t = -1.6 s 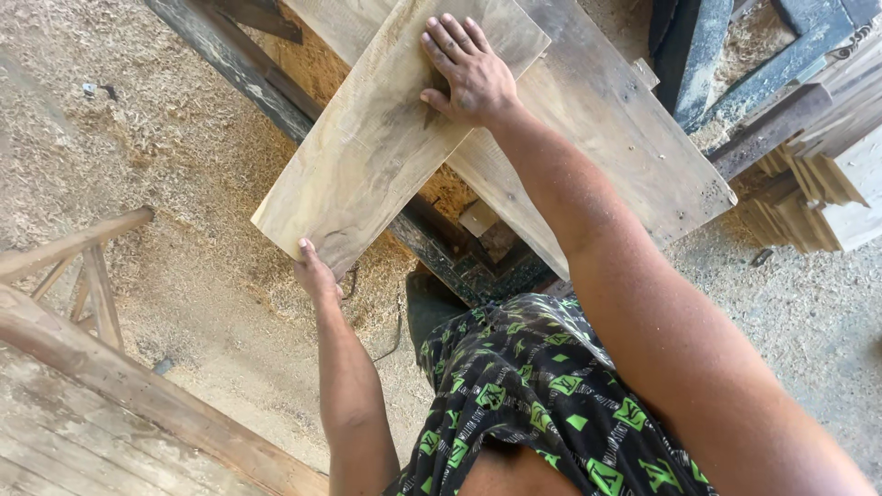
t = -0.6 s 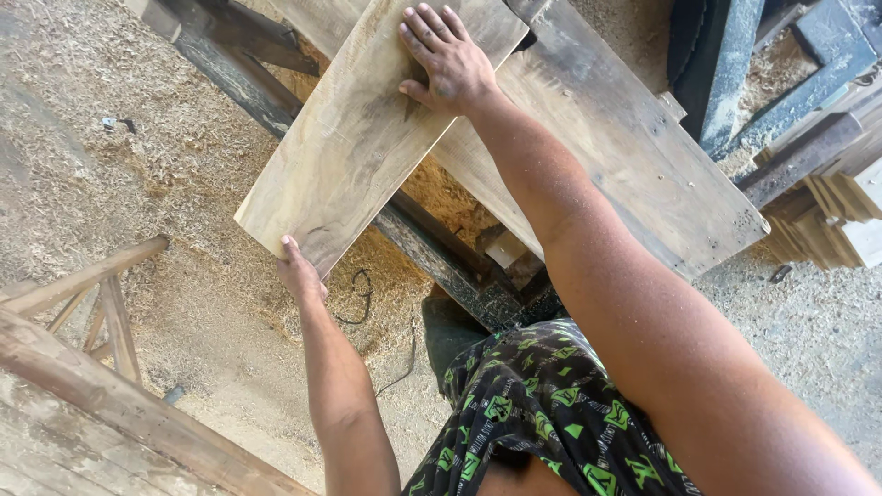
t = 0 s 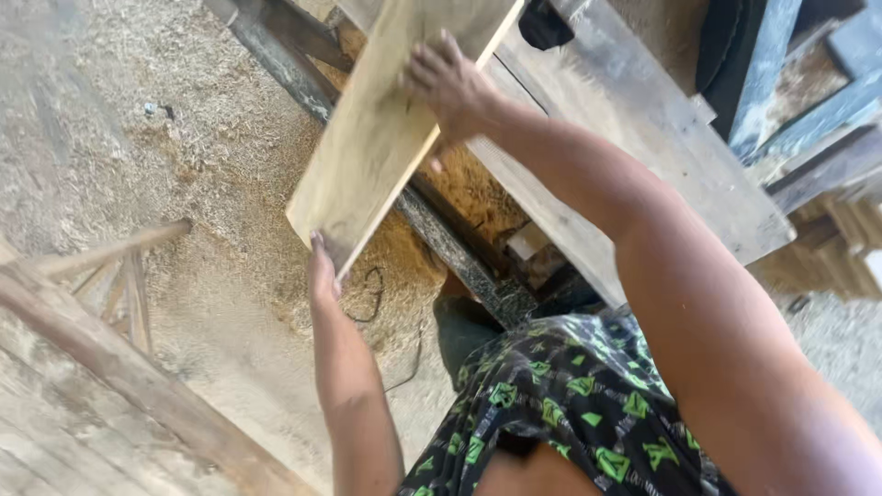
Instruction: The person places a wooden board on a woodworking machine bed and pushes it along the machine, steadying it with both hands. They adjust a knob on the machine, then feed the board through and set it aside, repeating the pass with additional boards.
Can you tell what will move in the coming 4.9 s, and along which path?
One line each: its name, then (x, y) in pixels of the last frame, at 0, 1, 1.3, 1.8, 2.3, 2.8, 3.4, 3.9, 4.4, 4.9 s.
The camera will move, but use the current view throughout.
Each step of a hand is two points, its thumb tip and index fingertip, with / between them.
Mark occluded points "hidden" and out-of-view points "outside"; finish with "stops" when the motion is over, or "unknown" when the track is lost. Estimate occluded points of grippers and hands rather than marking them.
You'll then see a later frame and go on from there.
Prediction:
light wooden board: (393, 110) (484, 276) (460, 315) (581, 271) (630, 294) (589, 209) (633, 234) (604, 195) (592, 179) (564, 156)
left hand: (315, 224)/(332, 233) (301, 411)/(326, 370) (221, 492)/(256, 402) (483, 216)/(485, 165) (602, 189)/(587, 152) (536, 271)/(536, 244) (630, 149)/(588, 112) (603, 99)/(564, 64) (587, 87)/(554, 50) (558, 63)/(525, 30)
right hand: (431, 143)/(409, 73) (510, 286)/(516, 262) (553, 302)/(552, 280) (570, 291)/(596, 272) (711, 349)/(859, 240) (711, 311)/(728, 313) (651, 311)/(674, 261) (618, 276)/(645, 223) (624, 282)/(642, 230) (600, 257)/(628, 203)

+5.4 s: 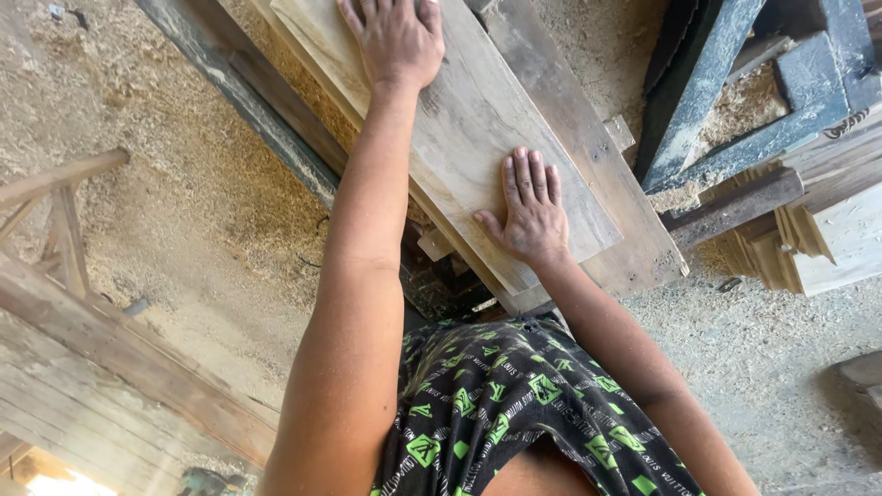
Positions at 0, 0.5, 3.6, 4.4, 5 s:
light wooden board: (448, 117) (447, 108) outside (420, 211) (398, 160)
right hand: (477, 214)/(513, 157) (461, 186)/(496, 125) (323, 89)/(342, 17) (438, 194)/(445, 139) (415, 124)/(421, 60)

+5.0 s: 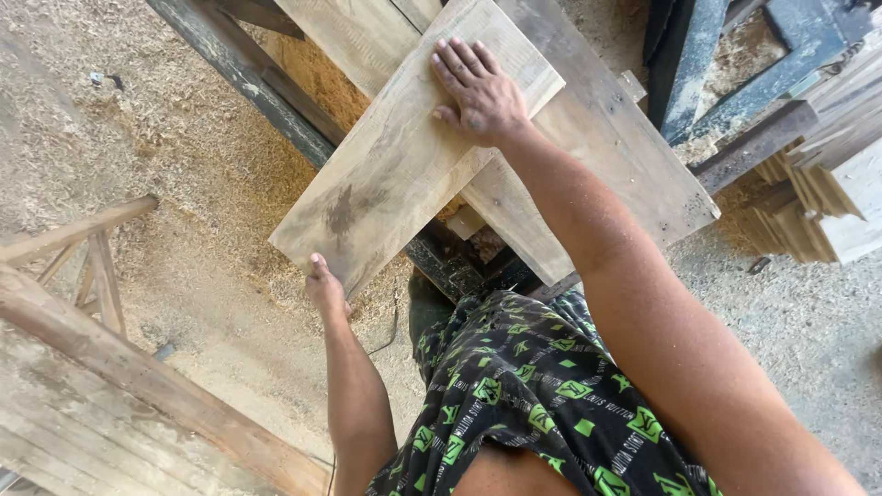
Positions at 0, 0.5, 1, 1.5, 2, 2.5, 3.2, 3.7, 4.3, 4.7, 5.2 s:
light wooden board: (418, 152) (393, 131) (369, 109) (336, 82) (379, 208) (441, 220) (415, 153) (403, 138) (377, 110) (360, 96) (320, 66)
left hand: (312, 248)/(327, 267) (286, 234)/(307, 253) (262, 208)/(271, 215) (237, 184)/(262, 201) (273, 306)/(292, 315) (331, 296)/(332, 298) (305, 239)/(303, 241) (290, 224)/(289, 232) (260, 199)/(268, 216) (245, 186)/(253, 202) (236, 175)/(242, 192)
right hand: (433, 110)/(434, 51) (405, 88)/(405, 30) (379, 59)/outside (342, 16)/outside (403, 198)/(392, 178) (453, 217)/(444, 164) (430, 120)/(439, 63) (416, 103)/(425, 45) (380, 70)/(387, 10) (361, 48)/outside (318, 7)/outside

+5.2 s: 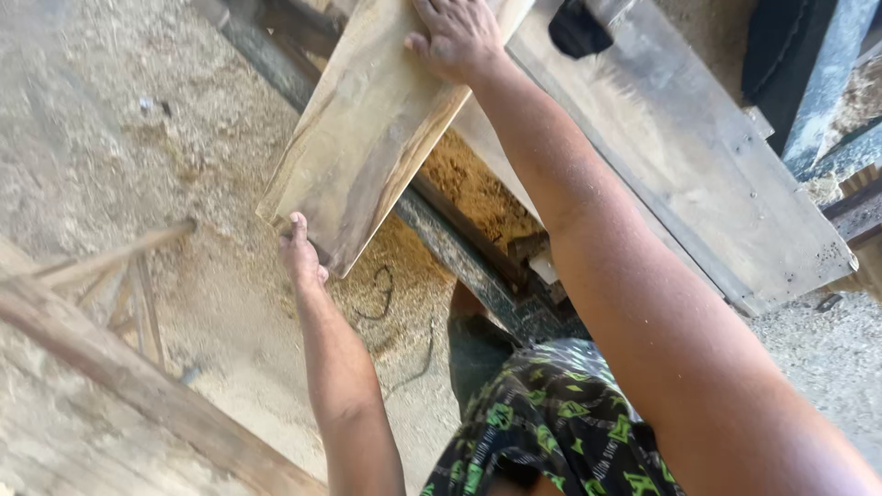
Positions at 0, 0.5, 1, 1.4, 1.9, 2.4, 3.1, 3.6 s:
light wooden board: (395, 99) (512, 210) (632, 242) (630, 205) (613, 187) (585, 175) (559, 130) (557, 112)
left hand: (300, 210)/(302, 226) (571, 376)/(573, 370) (598, 165)/(559, 129) (612, 115)/(562, 76) (596, 100)/(550, 64) (570, 75)/(524, 39) (539, 22)/outside (579, 57)/(526, 20)
right hand: (405, 41)/outside (483, 211)/(486, 150) (640, 283)/(647, 244) (647, 258)/(658, 219) (638, 279)/(647, 235) (610, 265)/(618, 220) (577, 223)/(585, 176) (579, 187)/(576, 151)

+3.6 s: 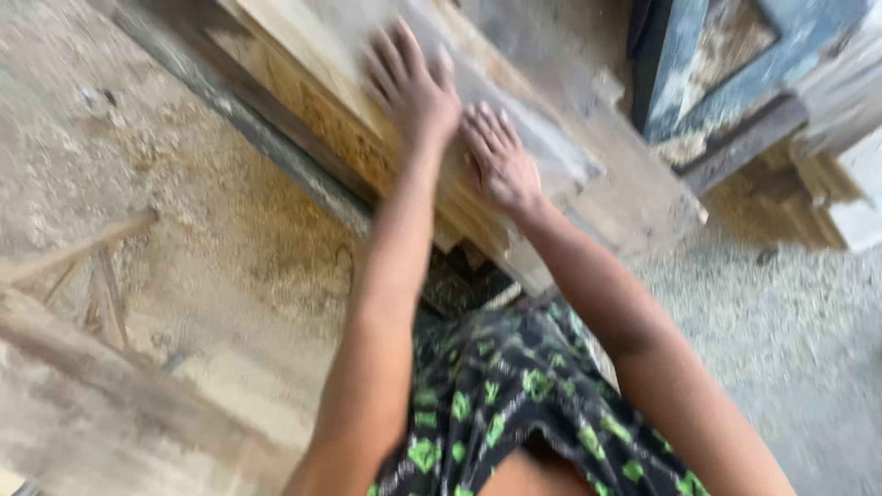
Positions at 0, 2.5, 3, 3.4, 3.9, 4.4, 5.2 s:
light wooden board: (434, 83) outside outside outside (419, 187) (409, 185) (382, 152)
right hand: (470, 155)/(466, 120) (336, 46)/outside (312, 6)/outside (287, 26)/outside (482, 219)/(465, 181) (409, 159)/(406, 107) (380, 106)/(378, 47)

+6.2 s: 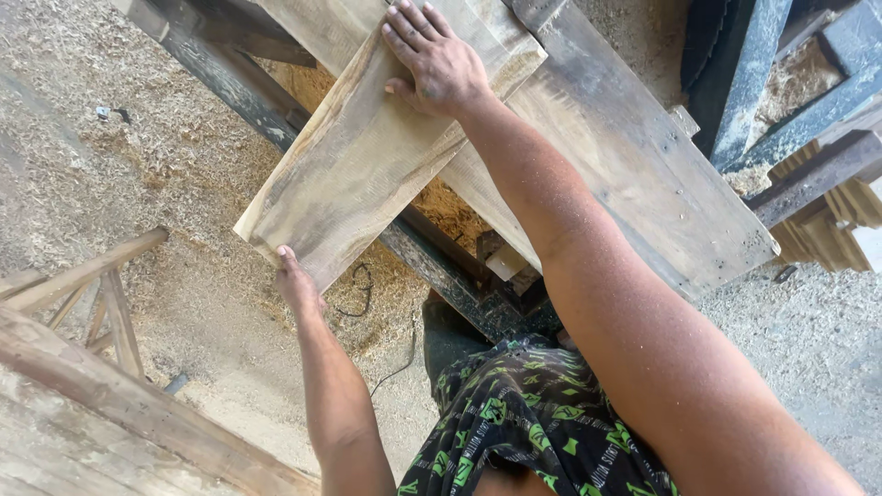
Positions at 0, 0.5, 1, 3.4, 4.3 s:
light wooden board: (389, 131) (354, 102) (395, 240) (555, 318) (561, 327)
left hand: (278, 248)/(302, 260) (249, 218)/(279, 238) (316, 338)/(335, 359) (320, 439)/(342, 403) (325, 419)/(312, 363)
right hand: (385, 84)/(385, 21) (356, 42)/outside (416, 276)/(400, 255) (845, 176)/(792, 163) (812, 232)/(812, 209)

